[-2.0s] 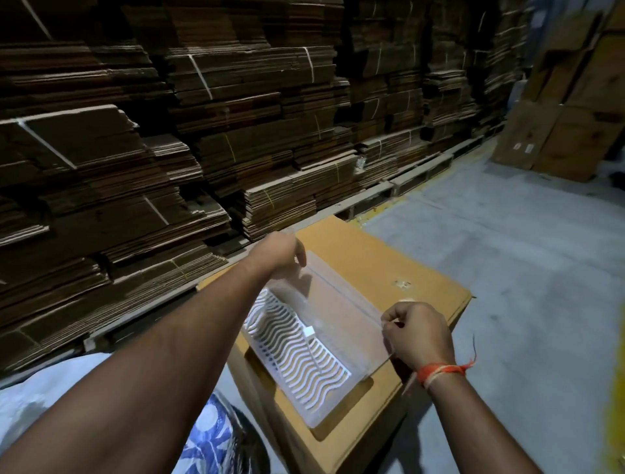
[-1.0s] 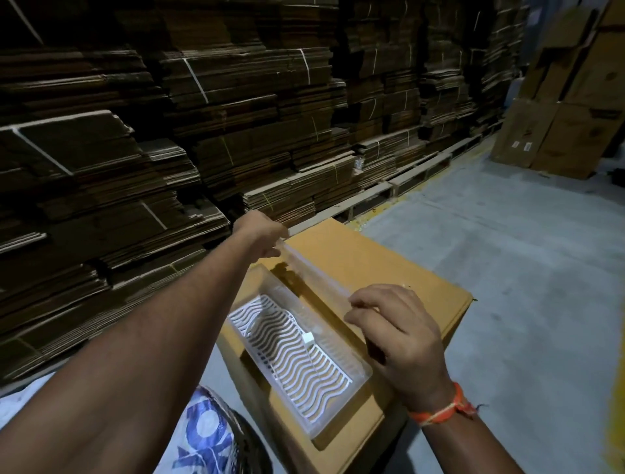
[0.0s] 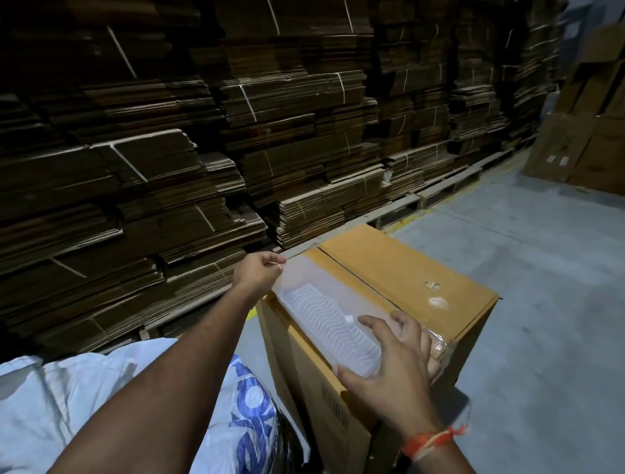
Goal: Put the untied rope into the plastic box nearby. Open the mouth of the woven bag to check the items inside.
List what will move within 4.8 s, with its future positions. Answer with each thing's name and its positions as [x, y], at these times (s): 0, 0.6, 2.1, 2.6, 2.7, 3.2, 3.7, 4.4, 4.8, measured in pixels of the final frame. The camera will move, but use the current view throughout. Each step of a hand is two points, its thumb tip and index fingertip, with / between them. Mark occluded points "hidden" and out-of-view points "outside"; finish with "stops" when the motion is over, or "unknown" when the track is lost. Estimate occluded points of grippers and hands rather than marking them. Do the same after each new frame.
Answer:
translucent plastic box lid: [330, 313] [332, 316] [335, 325] [336, 323] [338, 322] [337, 282] stops
white woven bag with blue print: [146, 410] [146, 410] [146, 410] [146, 410] [146, 410] [146, 410] [146, 410] outside outside
left hand: [279, 265]/[283, 261] [287, 269]/[291, 265] [296, 270]/[301, 261] [280, 271]/[285, 267] [275, 275]/[281, 269] [234, 335]/[237, 331] outside outside outside
right hand: [333, 367]/[357, 318] [329, 374]/[357, 325] [398, 345]/[410, 333] [364, 361]/[395, 333] [352, 373]/[374, 347] [323, 427]/[338, 387] outside outside outside/[65, 472]

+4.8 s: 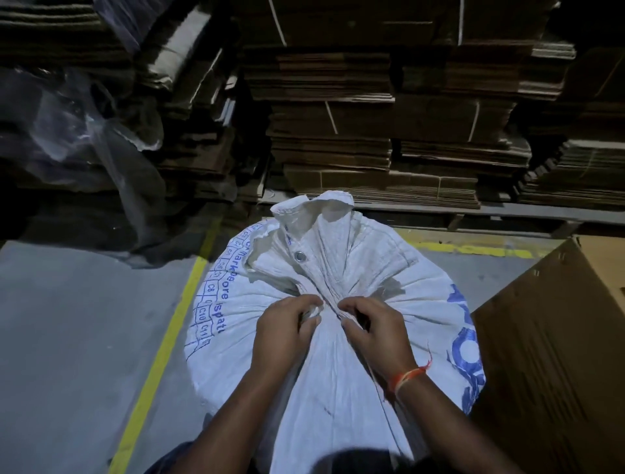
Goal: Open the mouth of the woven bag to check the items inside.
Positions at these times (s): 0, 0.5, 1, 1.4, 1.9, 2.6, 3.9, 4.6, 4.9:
white woven bag with blue print: [332, 327] [342, 371] [347, 405] [350, 379] [357, 317] [345, 308] [352, 333] [371, 466] [353, 429]
left hand: [316, 316]/[320, 302] [274, 361]/[271, 363] [273, 412]/[276, 413] [294, 349]/[290, 326] [306, 199]/[307, 194] [302, 191]/[308, 206] [278, 297]/[288, 286] [212, 453]/[203, 386] [216, 467]/[207, 471]
right hand: [346, 322]/[340, 307] [409, 348]/[405, 340] [406, 390]/[406, 387] [411, 364]/[403, 364] [417, 203]/[409, 211] [386, 266]/[387, 257] [415, 329]/[414, 339] outside/[526, 384] outside/[449, 460]

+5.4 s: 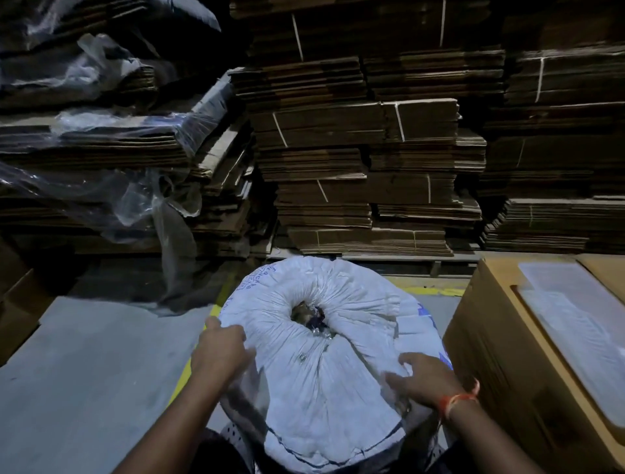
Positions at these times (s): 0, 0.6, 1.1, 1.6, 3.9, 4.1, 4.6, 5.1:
white woven bag with blue print: [327, 360] [325, 348] [327, 347] [322, 344] [336, 334] [329, 332] [324, 340] [329, 331]
left hand: [254, 348]/[242, 339] [267, 323]/[284, 298] [269, 334]/[272, 322] [219, 338]/[219, 331] [284, 259]/[292, 253] [282, 258]/[285, 240] [265, 321]/[276, 306] [267, 293]/[275, 282]
right hand: [384, 371]/[397, 362] [351, 323]/[342, 303] [358, 304]/[357, 300] [413, 278]/[413, 274] [395, 367]/[387, 377] [381, 328]/[381, 321] [381, 314]/[373, 303] [386, 298]/[385, 274]

